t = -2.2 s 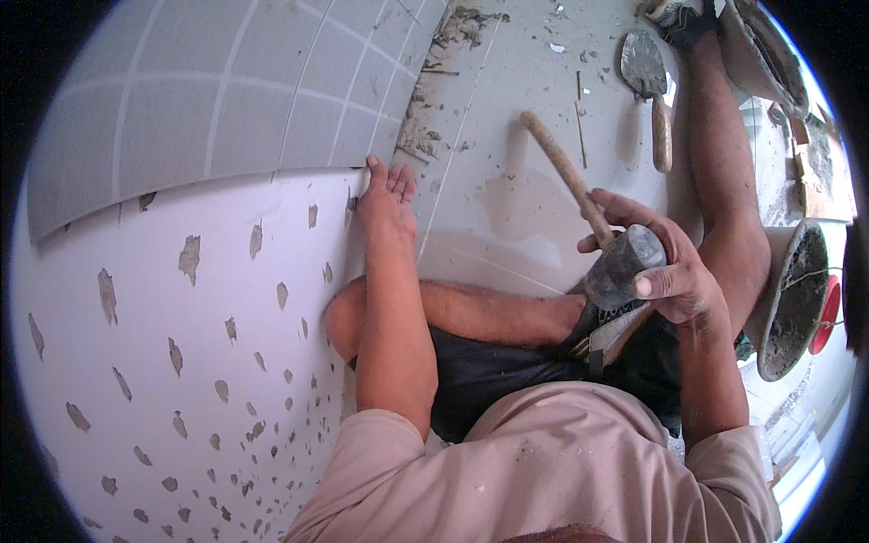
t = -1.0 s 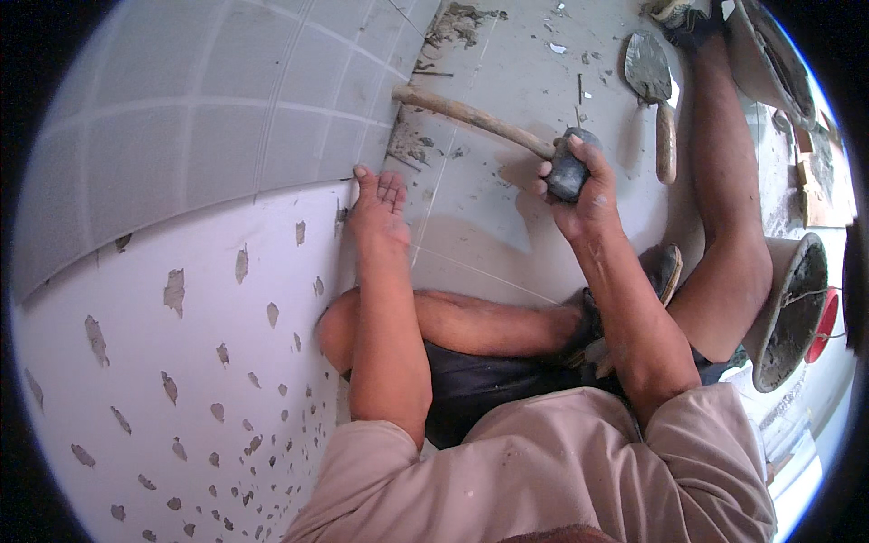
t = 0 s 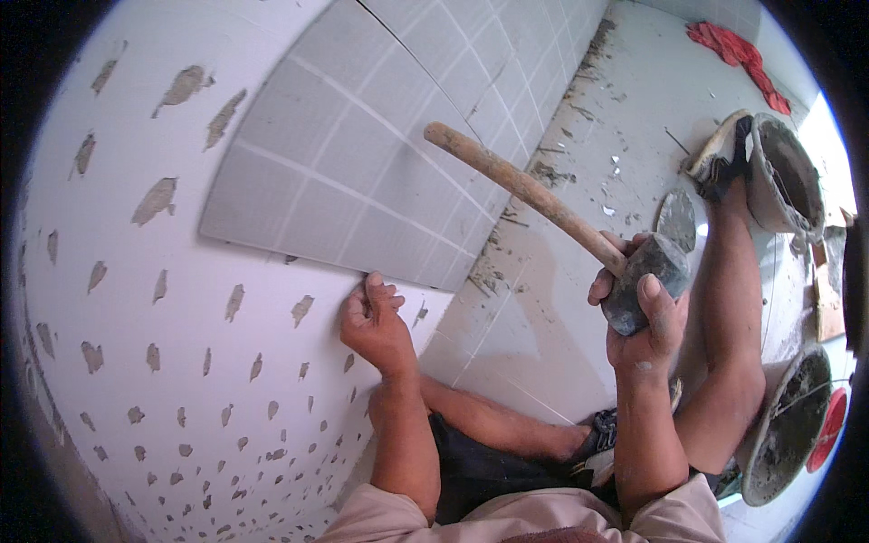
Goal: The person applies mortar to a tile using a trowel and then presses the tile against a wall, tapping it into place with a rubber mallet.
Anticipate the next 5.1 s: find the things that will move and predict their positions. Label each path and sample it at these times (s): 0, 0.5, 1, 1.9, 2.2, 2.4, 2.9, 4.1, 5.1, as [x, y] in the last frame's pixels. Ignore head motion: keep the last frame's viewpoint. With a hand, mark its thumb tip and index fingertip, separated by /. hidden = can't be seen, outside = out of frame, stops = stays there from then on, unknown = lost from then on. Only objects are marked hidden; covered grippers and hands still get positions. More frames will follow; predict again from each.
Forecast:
rubber mallet with wooden handle: [577, 228] [559, 214] [546, 265] [578, 338] [569, 333] [565, 335] [569, 349] stops
left hand: [372, 275]/[382, 285] [382, 269]/[386, 276] [380, 270]/[379, 277] [483, 318]/[474, 325] [499, 309]/[488, 322] [506, 314]/[496, 326] [508, 332]/[498, 324] [479, 304]/[469, 301] [468, 302]/[459, 320]
right hand: [653, 281]/[633, 235] [624, 278]/[616, 216] [590, 316]/[603, 256] [574, 401]/[564, 371] [564, 396]/[558, 376] [556, 401]/[558, 382] [628, 332]/[629, 329] [716, 488]/[723, 487] [724, 491]/[724, 493]

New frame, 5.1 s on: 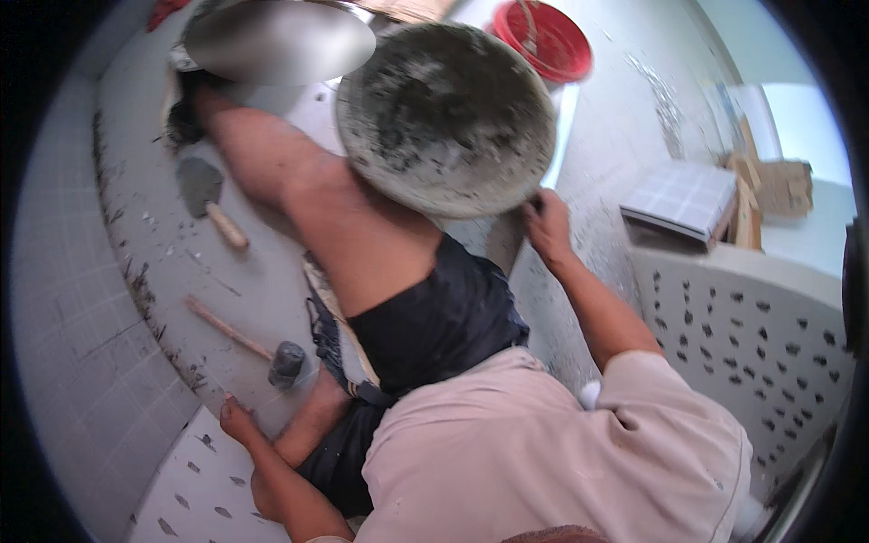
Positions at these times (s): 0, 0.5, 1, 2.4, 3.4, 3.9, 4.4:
left hand: [224, 391]/[239, 402] [238, 396]/[247, 401] [239, 412]/[241, 421] [397, 476]/[383, 485] [265, 492]/[283, 500] [259, 478]/[274, 490] [262, 477]/[276, 488]
right hand: [532, 202]/[537, 201] [637, 81]/[636, 70] [384, 138]/[382, 163] [306, 228]/[301, 211] [285, 348]/[280, 345] [191, 249]/[193, 243] [190, 234]/[189, 231]

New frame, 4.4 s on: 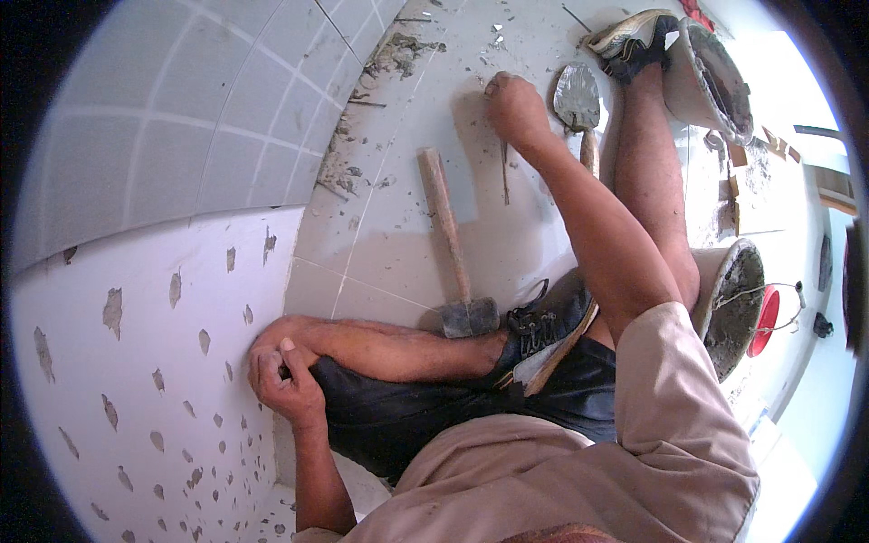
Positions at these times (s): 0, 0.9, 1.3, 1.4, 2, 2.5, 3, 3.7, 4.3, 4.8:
mortar trowel with wooden handle: [581, 119] [581, 119] [581, 119] [581, 119] [581, 119] [581, 119] [581, 119] [413, 186] [379, 177] [379, 192]
small white tile chip: [489, 88] [487, 157] [496, 178] [499, 183] [512, 215] stops
left hand: [283, 342]/[285, 365] [283, 341]/[285, 364] [282, 341]/[285, 363] [282, 340]/[285, 362] [282, 339]/[285, 363] [307, 248]/[316, 250] [408, 184]/[405, 199] [405, 200]/[433, 222] [395, 196]/[423, 201] [433, 199]/[433, 210]
right hand: [495, 90]/[491, 85] [492, 155]/[489, 150] [505, 192]/[503, 191] [506, 187]/[501, 186] [511, 129]/[517, 130] [458, 137]/[451, 134] [479, 184]/[483, 176] [458, 220]/[470, 202] [416, 201]/[421, 188] [360, 116]/[364, 107]

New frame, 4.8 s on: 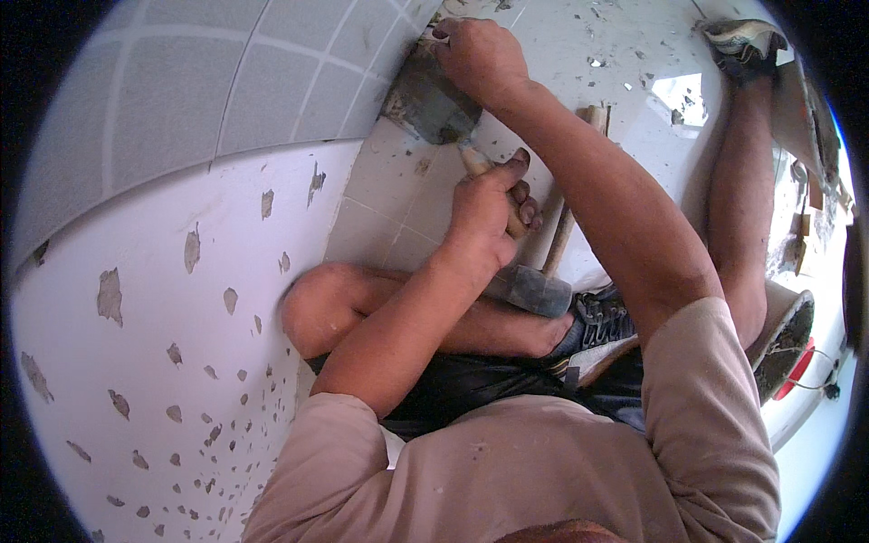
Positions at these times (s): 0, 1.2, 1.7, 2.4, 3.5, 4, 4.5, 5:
left hand: [522, 155]/[519, 167] [520, 177]/[510, 182] [517, 175]/[506, 183] [517, 178]/[502, 183] [526, 181]/[510, 186] stops
right hand: [440, 44]/[444, 35] [478, 36]/[483, 33] [651, 149]/[651, 146] [607, 118]/[606, 121] [441, 43]/[432, 32] [436, 40]/[432, 31] [436, 44]/[436, 40] [435, 41]/[443, 32]

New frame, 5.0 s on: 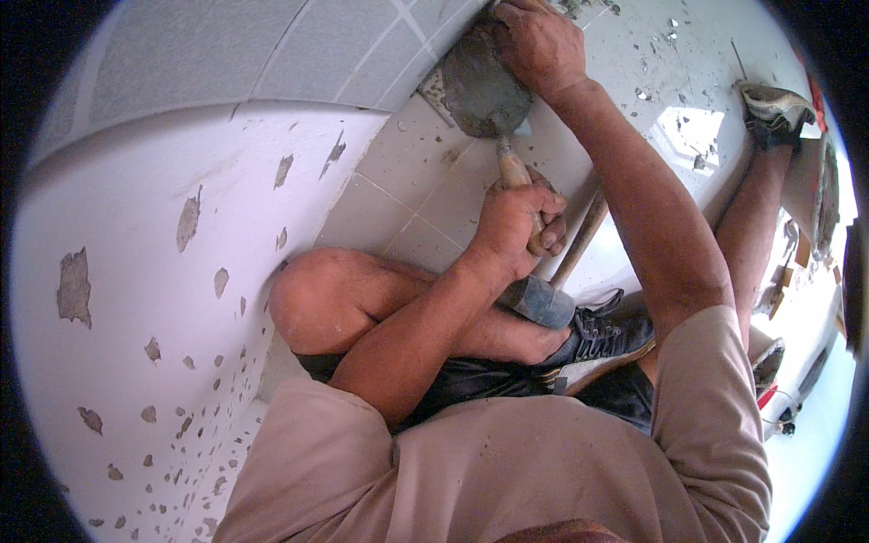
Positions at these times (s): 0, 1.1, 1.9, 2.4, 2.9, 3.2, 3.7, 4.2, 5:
rubber mallet with wooden handle: [577, 248] [577, 248] [577, 248] [577, 248] [577, 248] [575, 235] [650, 283] [624, 300] [546, 244]
mortar trowel with wooden handle: [500, 128] [498, 132] [694, 174] [695, 168] [700, 179] stops
left hand: [554, 196]/[541, 199] [558, 188]/[556, 191] [369, 138]/[365, 148] [277, 78]/[291, 105] [258, 92]/[253, 91] [250, 76]/[261, 83] [251, 85]/[265, 108] [100, 82]/[152, 103] [121, 113]/[93, 127]
right hand: [491, 29]/[500, 22] [586, 99]/[587, 114] [673, 205]/[667, 215] [675, 191]/[673, 195] [574, 255]/[597, 240] [552, 252]/[567, 245] [618, 386]/[605, 231] [561, 394]/[600, 275] [513, 331]/[515, 292]

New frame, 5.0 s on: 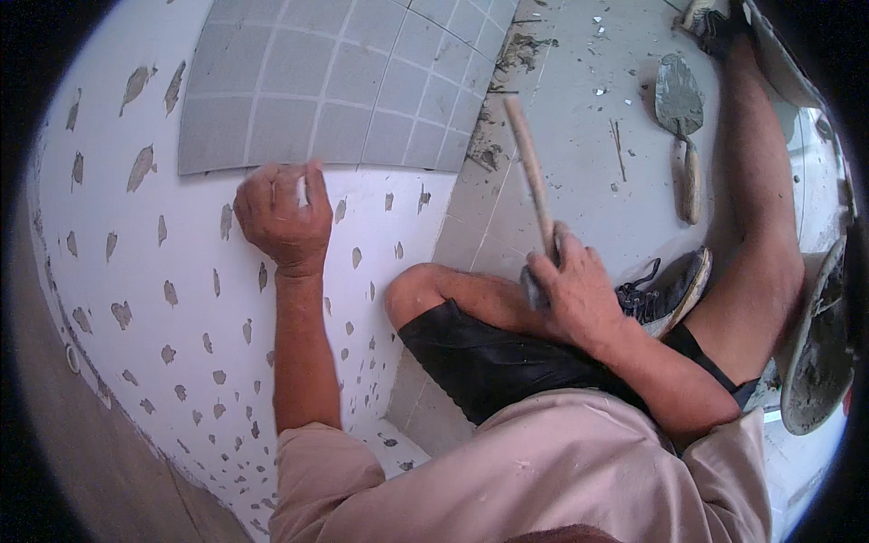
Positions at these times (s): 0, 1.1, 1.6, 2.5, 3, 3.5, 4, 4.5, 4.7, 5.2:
rubber mallet with wooden handle: [542, 217] [582, 188] [584, 186] [579, 194] [579, 208] stops
thin wooden stick: [619, 153] [619, 153] [619, 153] [619, 153] [618, 145] [576, 191] [578, 197] [581, 193] [576, 188] [538, 185]
left hand: [316, 163]/[307, 164] [353, 170]/[349, 132] [294, 81]/[273, 55] [355, 20]/[340, 14] [533, 183]/[516, 198] [564, 183]/[564, 173] [567, 202]/[574, 191] [569, 198]/[573, 189] [569, 188]/[574, 182] [531, 157]/[534, 146]
right hand: [552, 300]/[536, 260] [583, 254]/[582, 237] [583, 252]/[583, 234] [583, 249]/[583, 241] [628, 167]/[629, 171] [599, 201]/[601, 195] [595, 207]/[594, 203] [589, 203]/[592, 203] [589, 199]/[592, 197] [627, 178]/[627, 169]

